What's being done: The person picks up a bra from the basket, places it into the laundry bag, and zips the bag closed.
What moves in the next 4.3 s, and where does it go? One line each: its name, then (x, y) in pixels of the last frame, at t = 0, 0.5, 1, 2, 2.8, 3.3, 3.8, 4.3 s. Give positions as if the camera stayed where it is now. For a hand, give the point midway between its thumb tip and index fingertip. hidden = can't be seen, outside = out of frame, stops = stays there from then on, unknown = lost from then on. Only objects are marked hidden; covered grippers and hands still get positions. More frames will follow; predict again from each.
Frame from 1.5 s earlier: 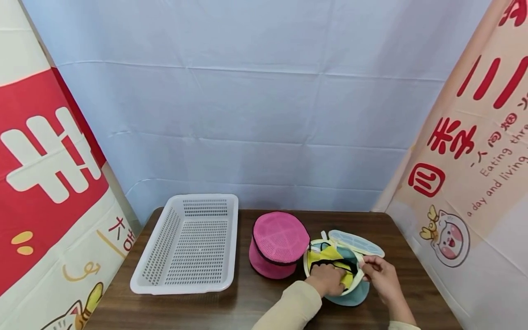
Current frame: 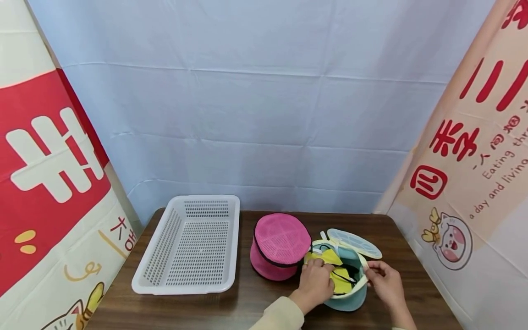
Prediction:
left hand: (338, 275) (326, 270) (322, 266) (324, 266) (326, 262) (327, 263) stops
right hand: (371, 266) (374, 266) (378, 269) (383, 269) (378, 266) (366, 269) (354, 267) (343, 267)

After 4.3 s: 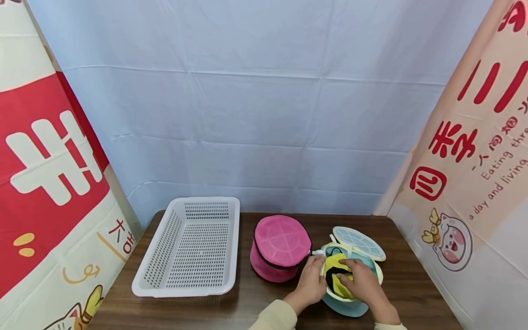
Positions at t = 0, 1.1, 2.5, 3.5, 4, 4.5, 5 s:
right hand: (344, 269) (335, 273) (336, 276) (346, 266) (356, 261) (363, 258) (367, 254)

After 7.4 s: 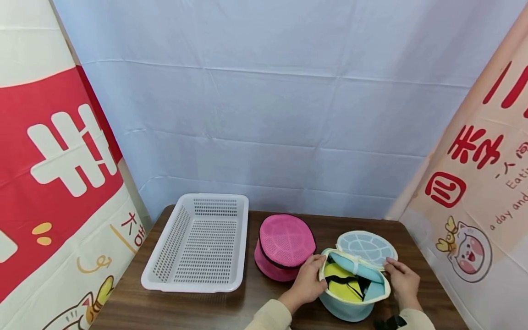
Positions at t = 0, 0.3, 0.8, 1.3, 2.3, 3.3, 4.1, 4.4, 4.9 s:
right hand: (389, 260) (393, 259) (400, 256) (398, 256) (397, 255) (395, 266) (396, 272) stops

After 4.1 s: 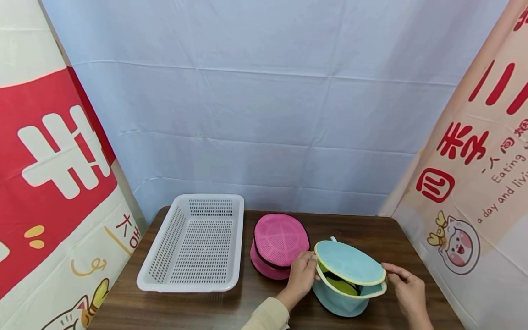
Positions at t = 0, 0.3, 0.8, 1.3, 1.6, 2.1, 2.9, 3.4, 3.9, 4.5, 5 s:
left hand: (324, 255) (325, 257) (325, 261) (325, 262) (325, 262) (324, 262) (322, 263) (321, 263) (321, 263) (324, 255) (329, 244)
right hand: (389, 267) (390, 266) (390, 268) (393, 265) (386, 262) (381, 266) (377, 266) (385, 265) (388, 258) stops

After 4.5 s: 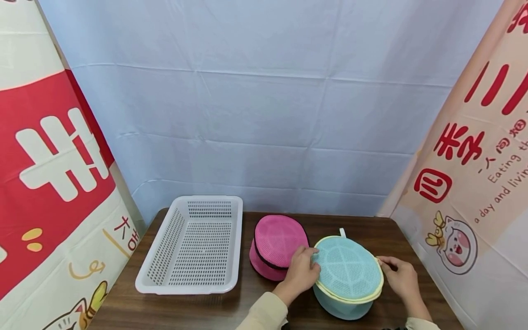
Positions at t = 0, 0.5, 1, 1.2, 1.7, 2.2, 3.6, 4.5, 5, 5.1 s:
left hand: (323, 256) (328, 245) (327, 241) (327, 242) (327, 245) (331, 248) (329, 252) (322, 247) stops

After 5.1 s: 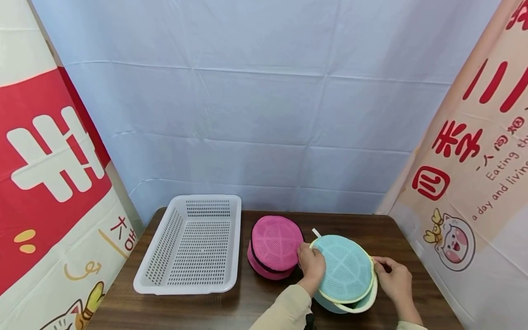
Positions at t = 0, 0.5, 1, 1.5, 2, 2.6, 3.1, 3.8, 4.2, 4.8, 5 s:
left hand: (319, 246) (318, 246) (316, 245) (317, 248) (321, 246) (324, 236) (335, 241) (326, 240) (328, 245) stops

